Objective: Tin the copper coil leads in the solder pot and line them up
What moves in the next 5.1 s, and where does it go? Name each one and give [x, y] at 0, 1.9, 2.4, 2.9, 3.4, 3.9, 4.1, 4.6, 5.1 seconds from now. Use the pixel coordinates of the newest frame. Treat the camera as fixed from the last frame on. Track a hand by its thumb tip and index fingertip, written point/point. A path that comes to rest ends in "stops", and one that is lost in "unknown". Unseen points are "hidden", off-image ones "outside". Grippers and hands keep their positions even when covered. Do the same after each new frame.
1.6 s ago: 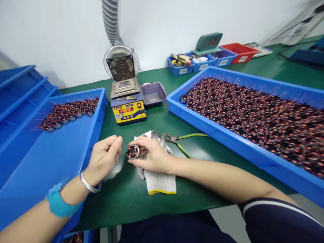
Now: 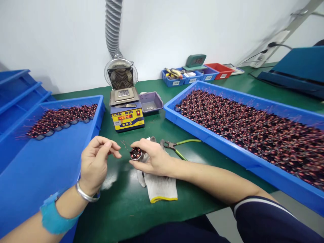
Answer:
copper wire coil: [136, 155] hidden hidden [127, 78] [184, 98] [181, 107] hidden hidden hidden
left hand: [112, 140]/[113, 144] [132, 150]/[129, 152] [133, 150]/[130, 153] [133, 151]/[129, 154] [134, 153]/[129, 149] [121, 138]/[117, 137] [75, 121]/[70, 120] [47, 136]/[36, 134] [58, 153]/[48, 154]

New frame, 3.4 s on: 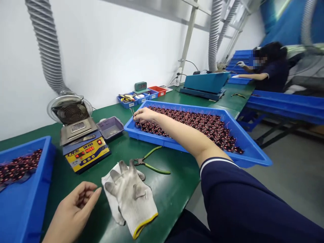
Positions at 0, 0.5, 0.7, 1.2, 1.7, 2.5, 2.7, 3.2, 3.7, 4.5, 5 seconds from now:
copper wire coil: [137, 118] [139, 125] hidden hidden hidden hidden hidden hidden hidden hidden hidden
copper wire coil: hidden hidden hidden hidden outside [94, 194] [93, 199] [94, 191] [92, 199] [94, 204] [95, 195]
left hand: [101, 189]/[95, 189] [79, 180]/[74, 182] outside outside outside [89, 200]/[85, 194] [87, 192]/[82, 202] [56, 192]/[65, 187] [61, 204]/[52, 224] [69, 193]/[61, 214] [51, 198]/[45, 218]
right hand: [133, 118]/[133, 117] [136, 130]/[141, 124] [129, 125]/[130, 119] [112, 234]/[106, 228] [110, 236]/[104, 229] [91, 213]/[87, 189] [92, 219]/[92, 192] [90, 201]/[94, 186] [89, 204]/[91, 192] [94, 214]/[93, 201] [94, 204]/[89, 192]

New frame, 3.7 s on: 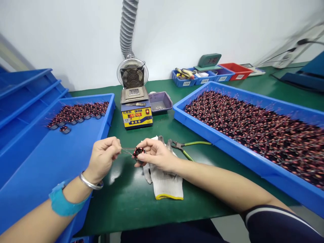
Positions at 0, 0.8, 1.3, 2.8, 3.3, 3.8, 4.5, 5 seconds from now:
copper wire coil: [138, 153] [139, 158] [141, 152] hidden hidden [144, 73] [191, 107] [186, 108]
left hand: [120, 144]/[114, 153] [125, 140]/[118, 150] [117, 137]/[111, 147] [134, 158]/[128, 158] [134, 159]/[128, 158] [135, 159]/[128, 159] [133, 157]/[126, 159] [127, 140]/[122, 140]
right hand: [137, 156]/[137, 148] [139, 165]/[138, 155] [140, 158]/[136, 147] unknown

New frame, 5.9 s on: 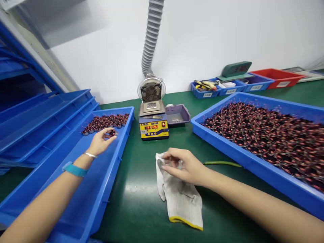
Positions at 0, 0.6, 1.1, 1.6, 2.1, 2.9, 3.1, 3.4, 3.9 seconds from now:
copper wire coil: [110, 134] [155, 160] [155, 167] [161, 115] [148, 93] [148, 96] [149, 93] [150, 95] [155, 89]
left hand: [116, 137]/[114, 131] [152, 173]/[144, 163] [128, 142]/[126, 156] [153, 167]/[148, 167] [153, 176]/[149, 173] stops
right hand: [163, 167]/[162, 158] [154, 172]/[152, 154] [153, 174]/[156, 163] [157, 120]/[160, 112] [147, 94]/[152, 91] [147, 96]/[151, 94] [147, 93]/[152, 92] [148, 95]/[153, 94] [153, 87]/[158, 92]

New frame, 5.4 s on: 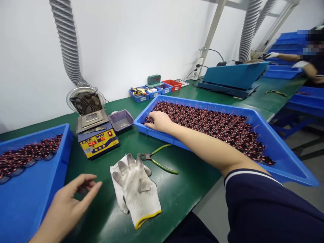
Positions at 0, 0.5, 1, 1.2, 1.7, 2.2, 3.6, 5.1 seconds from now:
copper wire coil: hidden hidden [44, 162] [28, 174] [95, 183] [94, 195] [83, 106] [86, 105]
right hand: [146, 126]/[150, 122] [96, 227]/[97, 218] [103, 226]/[105, 212] [98, 224]/[95, 212] [96, 198]/[90, 179] [94, 208]/[89, 190] [77, 105]/[86, 105] [79, 102]/[87, 105]

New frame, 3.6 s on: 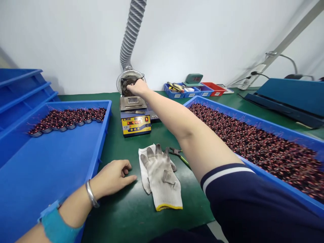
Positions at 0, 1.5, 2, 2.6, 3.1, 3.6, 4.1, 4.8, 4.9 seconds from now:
copper wire coil: [131, 87] [138, 86] [192, 109] [191, 124] hidden hidden hidden hidden hidden
copper wire coil: hidden hidden hidden hidden hidden [100, 115] [82, 144] [132, 173] [134, 172]
left hand: [136, 177]/[130, 172] [137, 176]/[130, 173] [133, 176]/[126, 171] [136, 177]/[130, 172] [96, 123]/[93, 116] [104, 118]/[102, 115] [91, 146]/[83, 141] [111, 156]/[113, 147] [111, 156]/[114, 148]
right hand: [127, 85]/[133, 87] [134, 82]/[138, 87] [187, 112]/[189, 108] [191, 130]/[191, 127] [143, 203]/[141, 193] [133, 211]/[132, 197] [135, 204]/[130, 193] [127, 172]/[119, 166] [138, 181]/[123, 169]

